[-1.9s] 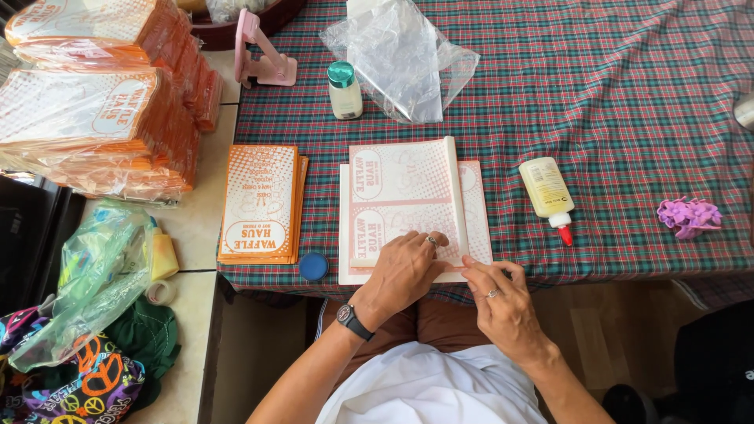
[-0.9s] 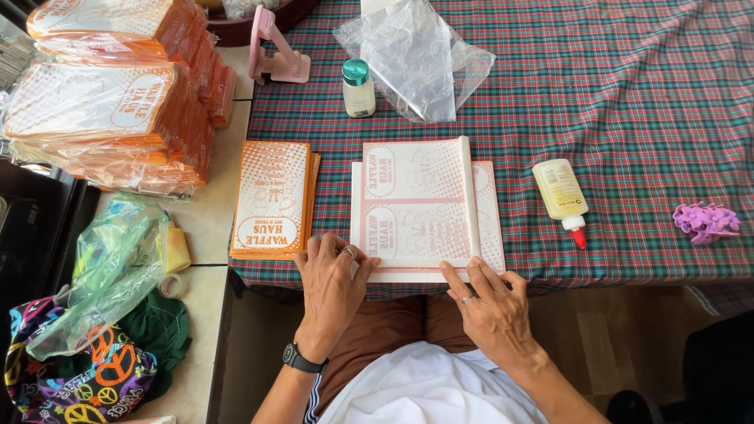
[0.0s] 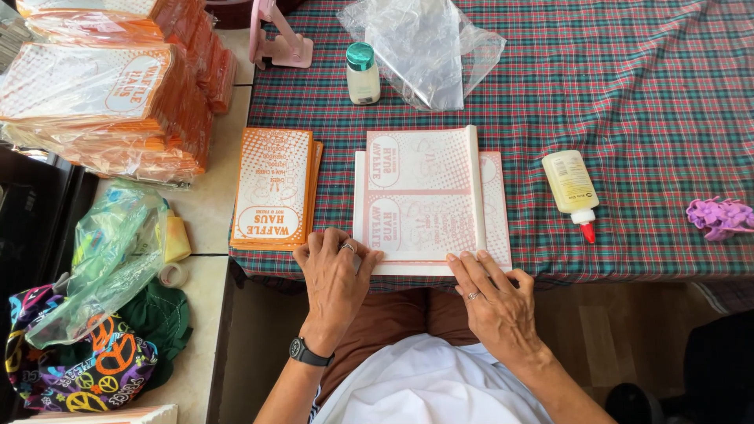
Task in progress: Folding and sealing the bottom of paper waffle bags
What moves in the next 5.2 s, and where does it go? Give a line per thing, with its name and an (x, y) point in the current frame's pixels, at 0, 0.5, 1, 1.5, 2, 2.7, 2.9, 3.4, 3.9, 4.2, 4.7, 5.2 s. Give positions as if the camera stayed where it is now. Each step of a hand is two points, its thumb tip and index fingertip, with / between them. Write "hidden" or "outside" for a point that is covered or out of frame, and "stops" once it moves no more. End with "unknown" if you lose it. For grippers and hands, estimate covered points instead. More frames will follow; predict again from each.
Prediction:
round blue lid: (326, 254) (326, 254) (326, 254) (326, 254) hidden hidden hidden hidden hidden hidden (329, 250) (379, 253)
left hand: (378, 252)/(363, 257) (383, 265)/(390, 261) (382, 286)/(408, 259) (388, 254)/(390, 251) (352, 258)/(373, 236) (435, 276)/(434, 258) (366, 271)/(370, 251) (358, 264)/(354, 246) (397, 271)/(397, 255) (394, 266)/(395, 254) (347, 252)/(341, 239) (370, 256)/(367, 238)
right hand: (465, 280)/(451, 258) (464, 280)/(450, 259) (480, 284)/(444, 263) (477, 280)/(444, 263) (481, 282)/(446, 264) (482, 284)/(447, 263) (485, 284)/(448, 263) (489, 279)/(451, 264) (509, 280)/(469, 259) stops

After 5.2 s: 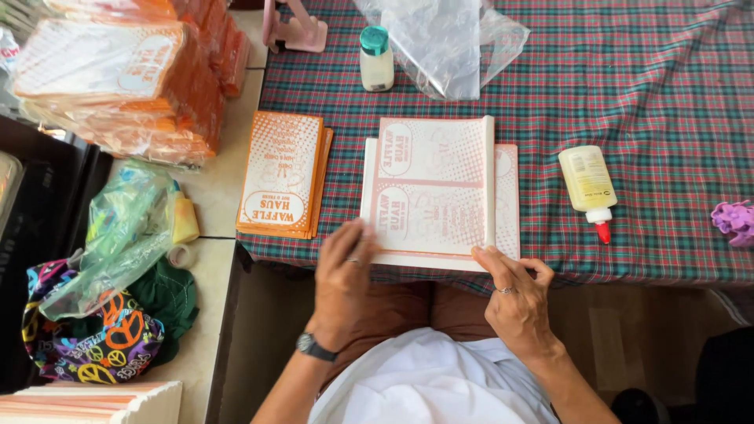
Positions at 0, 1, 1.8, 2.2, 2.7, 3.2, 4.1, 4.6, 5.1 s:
orange-printed folded paper waffle bag: (431, 186) (436, 188) (422, 196) (419, 195) (412, 197) (414, 227) (424, 286) (420, 296) (418, 302)
round blue lid: (385, 244) (491, 257) (541, 248) (483, 205) (511, 121) stops
left hand: (375, 247)/(373, 229) (447, 277)/(436, 252) (451, 282)/(434, 265) (467, 269)/(471, 263) (463, 263)/(468, 266) (447, 262)/(458, 270) (448, 255)/(449, 247) (433, 256)/(428, 255) (426, 269)/(421, 263)
right hand: (514, 275)/(477, 254) (485, 268)/(491, 257) (527, 253)/(537, 250) (467, 211)/(478, 202) (506, 133)/(517, 124) (483, 232)/(479, 226) (471, 279)/(466, 269) (490, 319)/(481, 308) (489, 318)/(487, 314)

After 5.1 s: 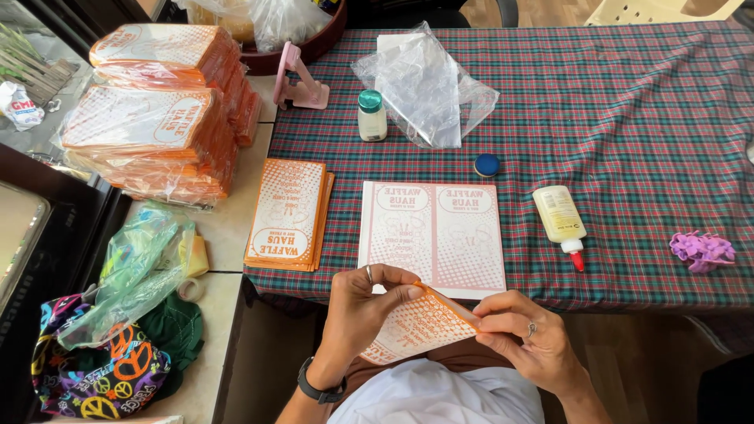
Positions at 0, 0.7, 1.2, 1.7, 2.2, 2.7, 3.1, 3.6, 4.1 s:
orange-printed folded paper waffle bag: (416, 323) (417, 327) (414, 321) (449, 258) (429, 233) stops
left hand: (422, 292)/(417, 287) (423, 297)/(417, 294) (417, 292)/(410, 293) (427, 271)/(439, 275) (399, 285)/(402, 290) (406, 289)/(404, 290) (403, 285)/(403, 289) (411, 277)/(409, 272) (409, 278)/(411, 267)
right hand: (479, 336)/(478, 331) (481, 335)/(476, 330) (472, 325)/(481, 307) (520, 267)/(520, 270) (460, 285)/(451, 284) stops

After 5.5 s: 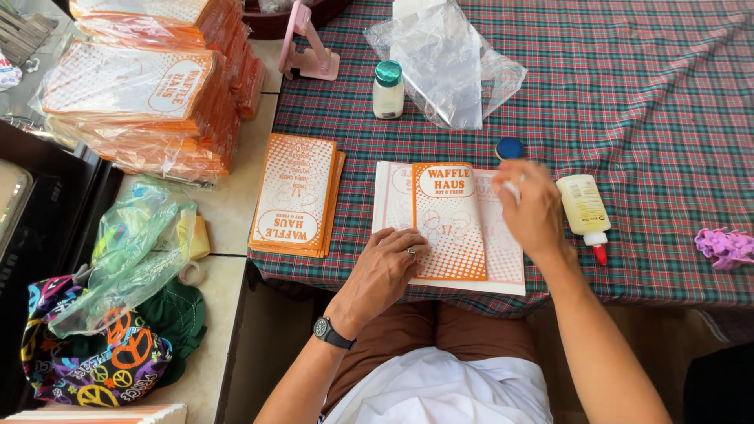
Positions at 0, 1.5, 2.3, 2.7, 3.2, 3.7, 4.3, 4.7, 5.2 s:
orange-printed folded paper waffle bag: (449, 221) (449, 219) (448, 220) (449, 220) (446, 219) (446, 221) (451, 225) (451, 261) (300, 180)
round blue lid: (509, 150) (483, 226) (477, 270) (458, 272) (475, 252) (461, 203) (560, 249) stops
left hand: (423, 267)/(429, 256) (421, 276)/(419, 273) (420, 275)/(424, 225) (425, 274)/(427, 227) (423, 271)/(433, 255) (428, 273)/(427, 247) (451, 314)/(432, 258) (439, 292)/(444, 277) (289, 147)/(270, 147)
right hand: (497, 187)/(494, 182) (467, 234)/(475, 216) (463, 281)/(466, 261) (444, 283)/(448, 263) (459, 260)/(465, 239) (450, 209)/(455, 192) (555, 261)/(559, 229) (558, 260)/(565, 235) (550, 260)/(546, 244)

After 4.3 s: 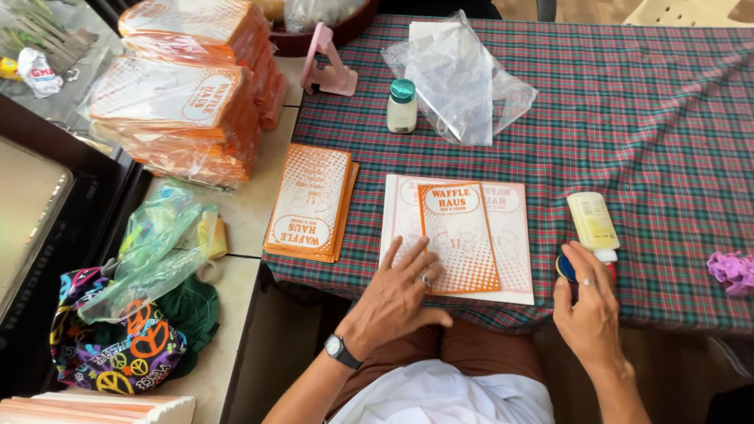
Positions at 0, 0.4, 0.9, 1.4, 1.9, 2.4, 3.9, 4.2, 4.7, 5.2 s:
orange-printed folded paper waffle bag: (458, 238) (456, 271) (315, 190) (318, 197) stops
flat pale printed waffle bag sheet: (510, 240) (510, 240) (510, 240) (510, 240) (510, 240) (455, 238) stops
left hand: (456, 325)/(439, 270) (443, 301)/(449, 287) (307, 158)/(289, 158) (342, 199)/(298, 151) (387, 299)/(380, 246) (386, 290)/(380, 259) (392, 292)/(387, 279) (393, 294)/(387, 279) (392, 290)/(387, 279) (390, 286)/(387, 278)
right hand: (562, 278)/(566, 246) (564, 277)/(572, 253) (556, 277)/(553, 261) (510, 309)/(527, 277) (519, 306)/(527, 282) (520, 306)/(525, 286) (522, 304)/(523, 297) (523, 304)/(524, 293) (524, 296)/(527, 291) (517, 305)/(524, 293)

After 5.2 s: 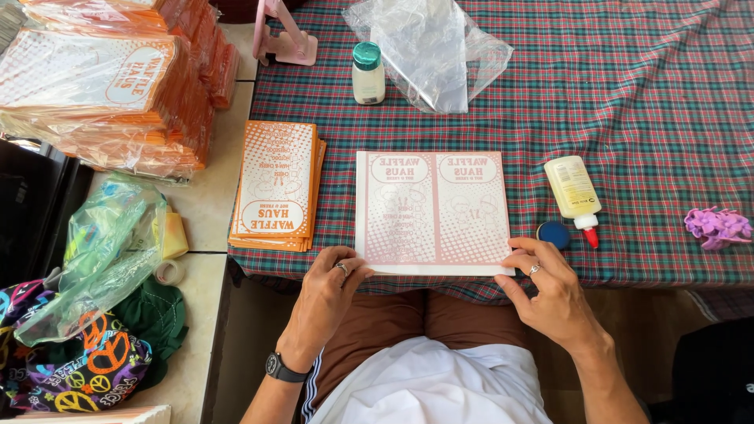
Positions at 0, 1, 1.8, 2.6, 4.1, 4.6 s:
left hand: (367, 270)/(362, 261) (372, 275)/(363, 264) (370, 262)/(362, 261) (383, 273)/(358, 264) (372, 263)/(357, 265) (373, 263)/(359, 266)
right hand: (499, 277)/(505, 264) (497, 268)/(500, 261) (491, 275)/(498, 262) (496, 264)/(501, 257) (482, 275)/(493, 256) (447, 270)/(452, 261)

